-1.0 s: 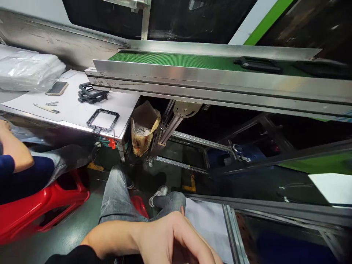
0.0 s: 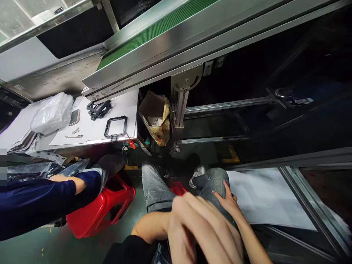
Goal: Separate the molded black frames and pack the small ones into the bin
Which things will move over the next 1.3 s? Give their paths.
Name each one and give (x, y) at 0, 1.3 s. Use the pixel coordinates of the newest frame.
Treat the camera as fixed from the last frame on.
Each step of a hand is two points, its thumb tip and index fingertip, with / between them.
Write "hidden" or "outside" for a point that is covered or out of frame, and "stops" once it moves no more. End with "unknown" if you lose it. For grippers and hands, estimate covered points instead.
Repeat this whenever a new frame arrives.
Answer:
left hand: (217, 231)/(217, 227) (223, 189)/(211, 183)

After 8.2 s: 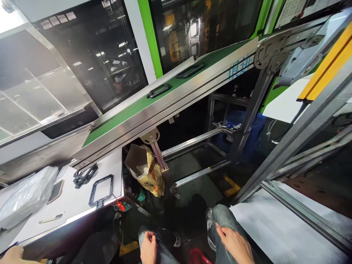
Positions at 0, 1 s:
left hand: (151, 236)/(155, 236) (142, 210)/(146, 204)

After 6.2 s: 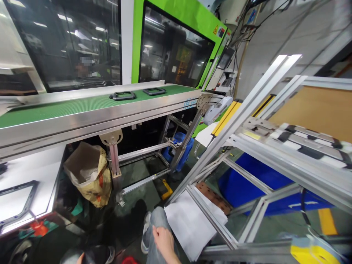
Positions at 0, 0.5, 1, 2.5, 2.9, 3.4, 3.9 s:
right hand: (153, 224)/(155, 240) (154, 225)/(154, 240) (152, 221)/(151, 238) (154, 105)/(152, 102) (154, 108)/(152, 105) (151, 112)/(148, 112) (153, 86)/(149, 89)

